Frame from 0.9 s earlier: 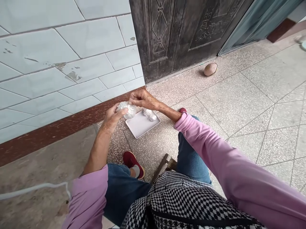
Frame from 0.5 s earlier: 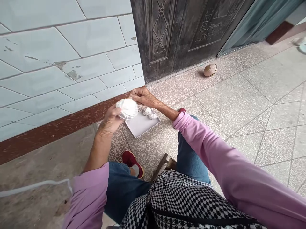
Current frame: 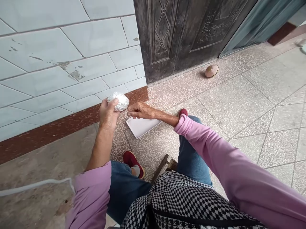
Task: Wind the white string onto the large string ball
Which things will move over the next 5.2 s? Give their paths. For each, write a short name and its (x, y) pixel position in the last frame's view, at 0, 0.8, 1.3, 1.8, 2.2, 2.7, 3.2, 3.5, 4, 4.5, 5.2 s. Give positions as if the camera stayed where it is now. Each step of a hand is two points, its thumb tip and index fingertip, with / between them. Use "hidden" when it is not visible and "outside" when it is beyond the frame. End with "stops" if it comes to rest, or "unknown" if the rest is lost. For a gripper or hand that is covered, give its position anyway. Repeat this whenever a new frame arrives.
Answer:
large white string ball: (120, 102) (132, 111) (117, 101) (129, 109) (132, 111) (133, 113) (128, 106) (117, 103) (133, 110) (137, 115) (118, 101)
small white string ball: (154, 117) (154, 117) (154, 117) (147, 119) (148, 125) stops
left hand: (118, 98)/(112, 98) (135, 107)/(133, 105) (110, 96)/(113, 98) (129, 103)/(127, 103) (129, 103)/(131, 106) (135, 108)/(134, 107) (125, 106)/(124, 100) (117, 102)/(110, 99) (138, 115)/(132, 103) (142, 114)/(139, 111) (113, 98)/(115, 100)
right hand: (126, 114)/(135, 117) (127, 103)/(137, 103) (128, 107)/(134, 110) (128, 102)/(134, 106) (128, 99)/(134, 102) (131, 99)/(135, 102) (131, 98)/(134, 101) (126, 114)/(132, 118) (127, 102)/(136, 104) (124, 104)/(136, 104) (128, 107)/(135, 110)

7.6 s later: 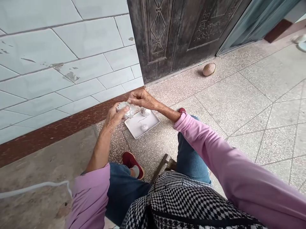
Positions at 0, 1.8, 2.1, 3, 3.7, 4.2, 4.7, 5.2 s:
large white string ball: (125, 110) hidden (129, 110) (124, 106) (123, 104) (117, 105) (130, 112) (121, 107)
small white string ball: (144, 127) (152, 119) stops
right hand: (124, 102)/(132, 104) (124, 100)/(135, 102) (124, 98)/(131, 100) (125, 104)/(132, 107) (126, 96)/(130, 100) (124, 114)/(130, 117) (123, 104)/(134, 104) (124, 100)/(130, 102)

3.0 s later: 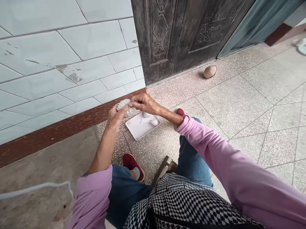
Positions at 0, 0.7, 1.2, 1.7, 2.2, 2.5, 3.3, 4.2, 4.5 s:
large white string ball: (125, 107) (125, 106) (119, 106) (132, 114) (123, 109) (116, 105) (134, 116) (119, 105) (122, 107)
small white string ball: (154, 122) (154, 122) (154, 122) (154, 122) (154, 122) (154, 122) (143, 124) (145, 129) (145, 129)
left hand: (130, 104)/(127, 103) (118, 101)/(124, 99) (124, 102)/(115, 102) (136, 115)/(134, 109) (116, 106)/(122, 104) (115, 102)/(110, 102) (135, 114)/(133, 109) (120, 102)/(113, 101) unknown
right hand: (127, 105)/(134, 109) (128, 98)/(131, 102) (126, 115)/(132, 119) (125, 105)/(136, 106) (126, 102)/(132, 104) (127, 115)/(133, 118) (122, 105)/(134, 105) (123, 116)/(131, 116) (122, 103)/(133, 104)

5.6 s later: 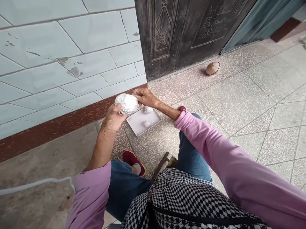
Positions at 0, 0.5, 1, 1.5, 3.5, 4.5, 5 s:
large white string ball: (127, 104) (120, 101) (130, 104) (137, 111) (128, 103) (144, 117) (129, 108)
left hand: (122, 102)/(124, 98) (118, 96)/(116, 98) (131, 102)/(128, 101) (139, 108)/(137, 105) (126, 104)/(125, 99) (146, 117)/(146, 113) (130, 107)/(127, 103)
right hand: (128, 96)/(133, 99) (126, 113)/(133, 116) (123, 97)/(136, 99) (127, 100)/(136, 99) (134, 99)/(136, 101) (131, 86)/(135, 90) (138, 109)/(139, 111)

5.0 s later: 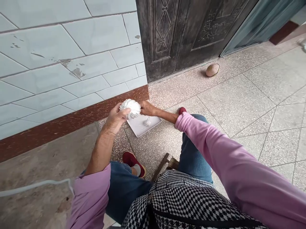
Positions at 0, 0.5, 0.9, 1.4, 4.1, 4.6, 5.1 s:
right hand: (139, 110)/(140, 112) (132, 108)/(137, 111) (133, 104)/(139, 105) (126, 101)/(136, 102) (148, 97)/(156, 97) (171, 86)/(175, 87) (169, 91)/(165, 92)

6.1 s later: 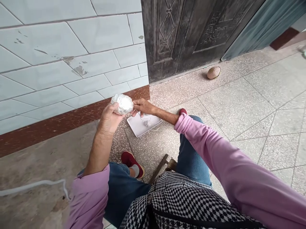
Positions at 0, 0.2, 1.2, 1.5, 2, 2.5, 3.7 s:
large white string ball: (122, 104) (122, 103) (136, 110) (137, 110) (121, 102) (126, 106) (119, 104)
left hand: (118, 101)/(118, 102) (121, 100)/(117, 98) (139, 110)/(137, 106) (139, 114)/(136, 102) (120, 99)/(117, 100) (132, 107)/(125, 100) (118, 99)/(115, 99)
right hand: (129, 108)/(130, 110) (131, 108)/(131, 112) (128, 100)/(140, 100) (125, 95)/(138, 100) (130, 110)/(137, 113) (127, 102)/(134, 106) (131, 113)/(136, 117)

